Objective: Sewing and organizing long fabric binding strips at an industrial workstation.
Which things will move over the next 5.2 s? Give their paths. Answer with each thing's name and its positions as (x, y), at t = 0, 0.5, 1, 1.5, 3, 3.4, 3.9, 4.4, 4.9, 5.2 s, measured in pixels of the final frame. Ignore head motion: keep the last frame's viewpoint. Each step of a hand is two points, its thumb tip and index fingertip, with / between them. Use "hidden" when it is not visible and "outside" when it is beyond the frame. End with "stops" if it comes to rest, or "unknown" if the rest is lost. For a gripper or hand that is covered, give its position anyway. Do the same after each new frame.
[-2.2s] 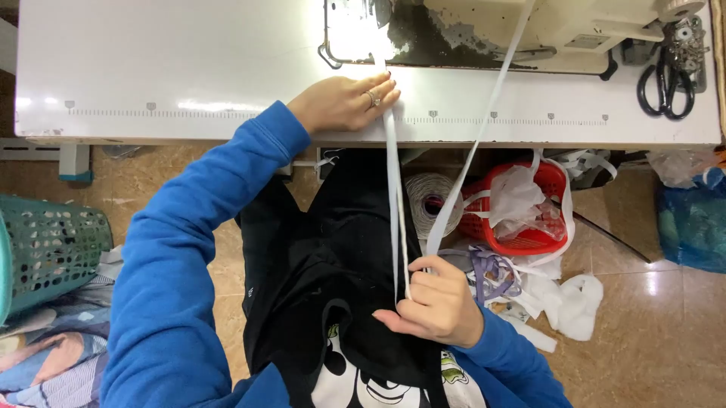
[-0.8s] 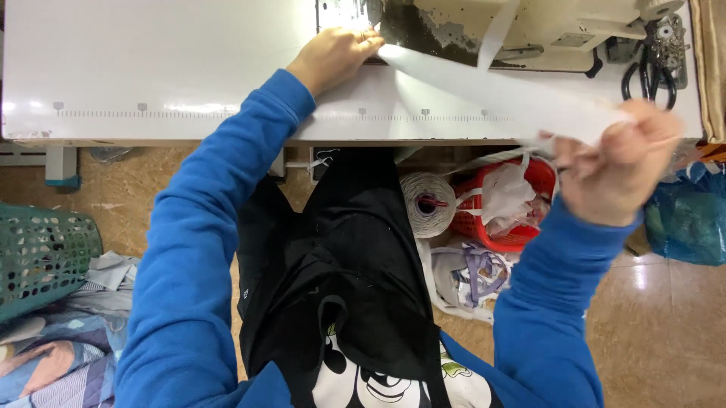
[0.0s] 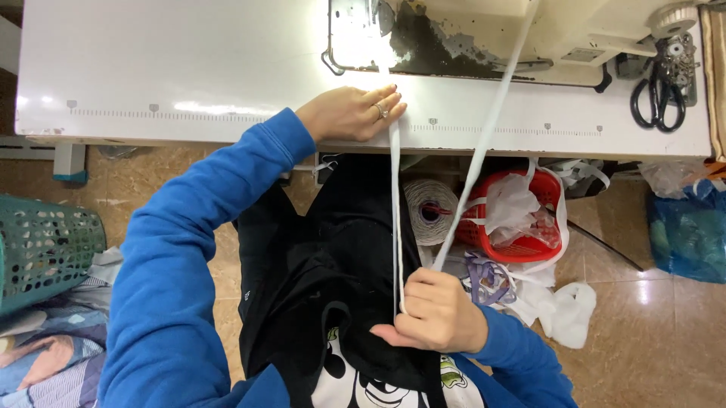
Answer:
long white fabric binding strip: (395, 198) (400, 189) (405, 204) (394, 204) (399, 140) (381, 155) (370, 183) (394, 208) (455, 176) (448, 173)
thin white piping cord: (400, 255) (414, 246) (423, 235) (404, 261) (410, 155) (394, 177) (449, 171) (409, 229) (444, 197) (467, 176)
left hand: (374, 108)/(406, 105) (375, 92)/(399, 87) (367, 83)/(396, 75) (372, 95)/(395, 90) (377, 72)/(402, 62) (387, 182)/(381, 190) (375, 209)/(382, 202) (360, 153)/(363, 146) (391, 101)/(406, 95) (388, 88)/(392, 87)
right hand: (369, 327)/(420, 327) (383, 305)/(430, 317) (392, 300)/(434, 310) (374, 305)/(405, 313) (391, 181)/(413, 198) (379, 213)/(392, 213) (430, 232)/(434, 201) (393, 284)/(414, 292) (490, 182)/(504, 188) (471, 234)/(490, 240)

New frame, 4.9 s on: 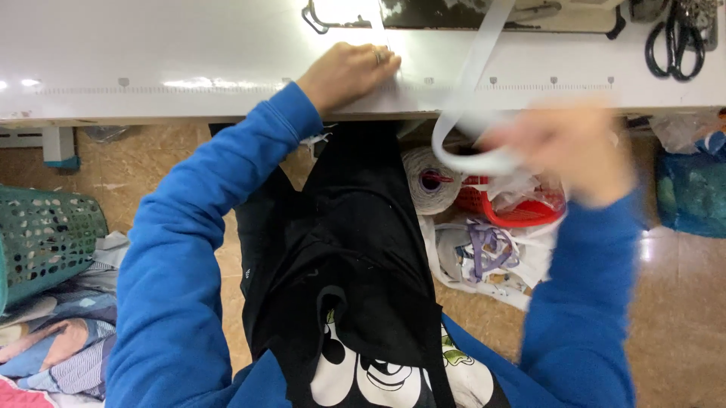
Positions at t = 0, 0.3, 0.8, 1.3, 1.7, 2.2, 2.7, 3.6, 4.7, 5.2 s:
long white fabric binding strip: (450, 142) (442, 139) (392, 158) (397, 173) (388, 174) (399, 170) (388, 169) (392, 170) stops
thin white piping cord: (439, 165) (463, 141) (410, 199) (416, 224) (403, 222) (420, 213) (403, 223) (407, 213) (417, 223) (414, 215)
left hand: (380, 64)/(395, 55) (375, 49)/(380, 47) (353, 44)/(383, 29) (353, 49)/(385, 40) (361, 74)/(390, 71) (361, 52)/(388, 48) (362, 55)/(388, 51) (366, 71)/(391, 66) (364, 50)/(391, 44) (362, 59)/(392, 56)
right hand: (487, 146)/(501, 152) (466, 203)/(487, 208) (384, 253)/(418, 264) (385, 289)/(422, 292) (373, 272)/(415, 281) (393, 270)/(420, 274) (377, 278)/(409, 279) (382, 272)/(412, 273) (390, 284)/(421, 283) (387, 278)/(419, 279)

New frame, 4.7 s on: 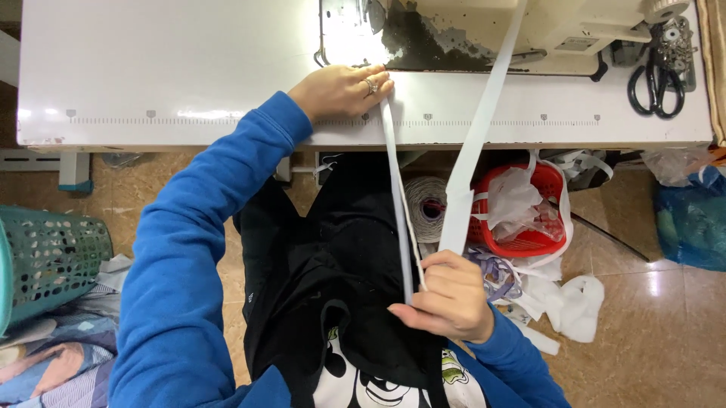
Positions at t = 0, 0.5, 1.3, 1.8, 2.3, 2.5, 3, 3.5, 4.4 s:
long white fabric binding strip: (397, 198) (395, 194) (400, 182) (399, 194) (394, 194) (401, 194) (398, 190) (390, 187) (392, 182)
thin white piping cord: (415, 247) (412, 239) (422, 237) (414, 242) (410, 242) (423, 246) (416, 232) (407, 235) (409, 230)
left hand: (368, 87)/(392, 83) (365, 95)/(393, 92) (365, 78)/(389, 64) (366, 95)/(394, 91) (370, 99)/(396, 94) (371, 91)/(393, 84) (366, 99)/(391, 93) (366, 81)/(390, 69) (357, 70)/(387, 61)
right hand: (388, 304)/(418, 305) (386, 299)/(417, 301) (398, 279)/(428, 291) (388, 290)/(425, 300) (381, 299)/(420, 310) (391, 305)/(435, 316) (385, 283)/(420, 294) (374, 285)/(416, 297) (381, 289)/(405, 274)

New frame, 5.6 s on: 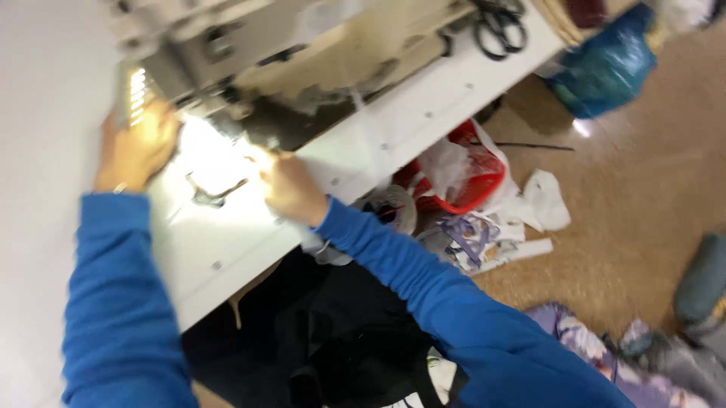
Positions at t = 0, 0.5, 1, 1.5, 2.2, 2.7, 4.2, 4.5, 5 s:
long white fabric binding strip: (372, 142) (375, 142) (246, 195) (255, 188) (256, 191) (266, 213) (337, 274) (376, 241) (335, 277)
thin white piping cord: hidden hidden hidden (303, 270) (303, 270) (303, 270) (382, 301) (378, 302) (373, 305)
left hand: (173, 110)/(169, 114) (196, 125)/(177, 145) (211, 147)/(176, 104) (229, 145)/(181, 91) (233, 147)/(163, 97) (201, 164)/(171, 139) (252, 190)/(267, 176) (240, 175)/(254, 158) (264, 201)/(278, 188)
right hand: (263, 174)/(246, 149) (259, 183)/(264, 191) (251, 204)/(253, 205) (259, 195)/(252, 189) (253, 206)/(255, 177) (282, 229)/(284, 227) (389, 381)/(429, 367) (456, 352)/(453, 341) (377, 380)/(418, 363)

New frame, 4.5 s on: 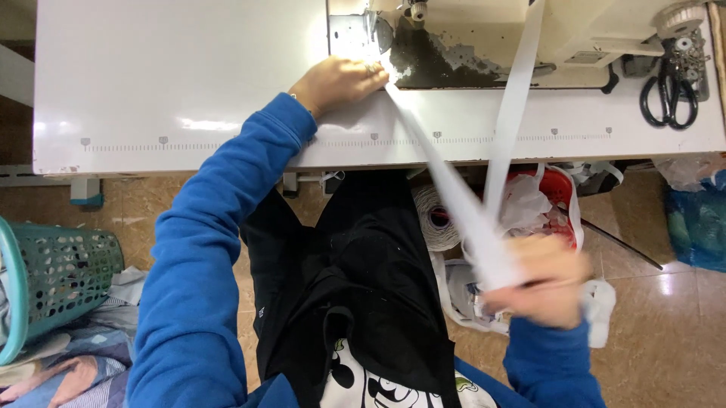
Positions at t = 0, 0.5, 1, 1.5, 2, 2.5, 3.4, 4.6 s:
long white fabric binding strip: (454, 190) (398, 199) (400, 205) (401, 203) (397, 203) (421, 210) (403, 187) (413, 213)
thin white piping cord: (415, 249) (410, 247) (420, 250) (415, 256) (409, 259) (446, 244) (419, 226) (437, 262)
left hand: (367, 82)/(388, 74) (375, 110)/(395, 105) (373, 107)/(393, 104) (376, 111)/(397, 108) (374, 115)/(395, 109) (367, 95)/(392, 89) (375, 98)/(396, 84) (371, 97)/(397, 91)
right hand: (481, 302)/(481, 295) (384, 295)/(428, 306) (392, 310)/(426, 312) (391, 312)/(432, 320) (385, 309)/(425, 316) (422, 319)/(447, 315) (396, 275)/(428, 282) (408, 327)/(452, 334)

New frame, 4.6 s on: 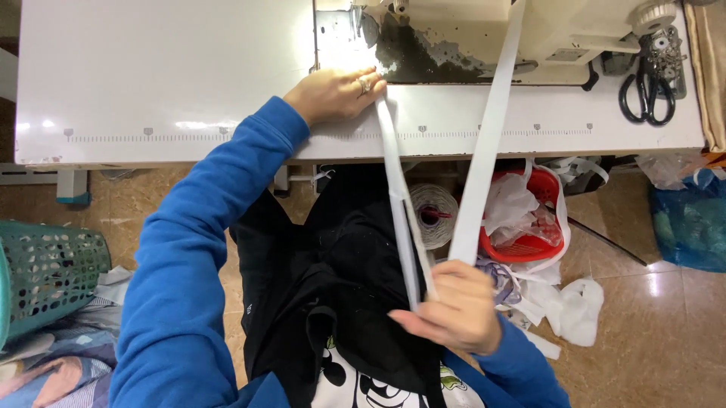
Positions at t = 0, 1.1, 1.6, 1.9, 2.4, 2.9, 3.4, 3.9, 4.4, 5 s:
long white fabric binding strip: (398, 202) (388, 199) (391, 200) (387, 196) (383, 201) (474, 104) (395, 196) (389, 201) (386, 199) (385, 197)
thin white piping cord: (422, 252) (403, 255) (410, 256) (401, 251) (396, 255) (405, 248) (414, 241) (404, 246) (397, 250) (397, 256)
left hand: (358, 89)/(384, 83) (362, 100)/(385, 99) (351, 71)/(379, 64) (368, 103)/(385, 90) (364, 107)/(385, 105) (344, 59)/(378, 56) (364, 102)/(389, 103) (364, 104)/(388, 101) (363, 97)/(386, 96) (353, 92)/(381, 86)
right hand: (390, 312)/(434, 318) (376, 315)/(413, 320) (378, 319)/(421, 322) (373, 310)/(417, 318) (366, 313)/(410, 314) (537, 130)/(542, 152) (379, 294)/(424, 304) (376, 302)/(411, 312) (371, 306)/(417, 312) (371, 322)/(421, 328)

